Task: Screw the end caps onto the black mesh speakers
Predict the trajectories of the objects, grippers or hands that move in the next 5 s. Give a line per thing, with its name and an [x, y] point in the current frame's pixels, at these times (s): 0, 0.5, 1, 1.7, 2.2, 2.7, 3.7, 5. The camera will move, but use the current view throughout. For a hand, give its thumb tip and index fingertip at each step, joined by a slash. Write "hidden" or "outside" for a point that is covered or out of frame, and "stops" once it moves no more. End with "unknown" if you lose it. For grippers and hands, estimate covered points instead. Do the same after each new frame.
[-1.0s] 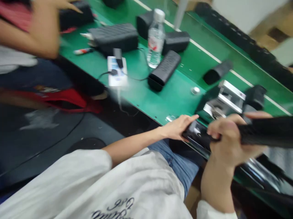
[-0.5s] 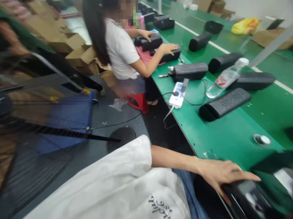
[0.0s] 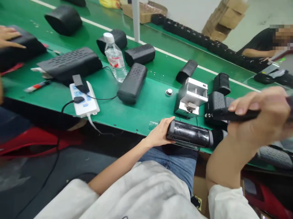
black electric screwdriver: [259, 111] [258, 73] [253, 93] [245, 130] [229, 129] outside outside [285, 144]
black mesh speaker: [190, 134] [192, 134] [191, 134] [184, 134] [174, 130] [189, 133] [189, 133] [185, 132]
left hand: [174, 143]/[175, 117] [173, 142]/[174, 116] [174, 142]/[175, 116] [173, 140]/[172, 116] [172, 137]/[169, 114] [171, 141]/[173, 116] [173, 141]/[174, 116] [171, 138]/[170, 116]
right hand: [267, 94]/[289, 86] [231, 72]/[246, 70] unknown

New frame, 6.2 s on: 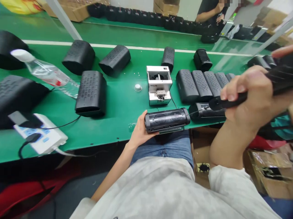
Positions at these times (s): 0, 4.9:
black electric screwdriver: [259, 88] [234, 87]
left hand: [158, 133]/[146, 111] [156, 132]/[153, 114]
right hand: [247, 73]/[271, 54] [240, 72]/[249, 70]

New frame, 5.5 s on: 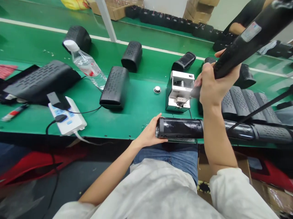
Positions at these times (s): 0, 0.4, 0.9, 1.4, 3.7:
black electric screwdriver: [236, 54] [209, 84] [203, 54] [167, 79] [234, 51]
black mesh speaker: [182, 128] [182, 129] [177, 130] [174, 129] [173, 127]
left hand: [167, 141]/[162, 113] [169, 143]/[164, 115] [166, 139]/[163, 118] [164, 133]/[161, 120] [165, 139]/[160, 115]
right hand: [205, 67]/[216, 59] [205, 71]/[215, 48] [167, 75]/[177, 62] [147, 91]/[164, 94] [203, 61]/[222, 56]

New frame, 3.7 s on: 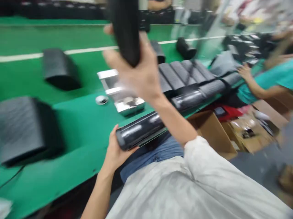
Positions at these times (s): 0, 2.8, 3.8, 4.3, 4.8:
black electric screwdriver: [126, 30] [115, 99] [129, 33] [148, 75] [160, 72]
black mesh speaker: [143, 130] [150, 129] stops
left hand: [141, 145]/[123, 125] [148, 151]/[132, 127] [143, 147]/[125, 124] stops
right hand: [104, 54]/[115, 41] [94, 116]/[113, 100] [107, 55]/[120, 44] [136, 63]/[133, 39] unknown

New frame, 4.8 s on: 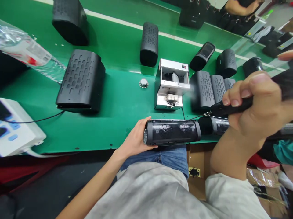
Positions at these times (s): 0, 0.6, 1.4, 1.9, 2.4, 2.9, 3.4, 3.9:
black electric screwdriver: [260, 96] [260, 95] outside [266, 20] outside [266, 84] [260, 92] outside
black mesh speaker: [173, 132] [165, 132] [174, 131] [173, 132] [173, 131] [163, 131] hidden hidden
left hand: [157, 145]/[153, 117] [152, 137]/[149, 117] [156, 143]/[151, 115] [156, 144]/[152, 116] [156, 143]/[151, 116] [151, 135]/[147, 115] unknown

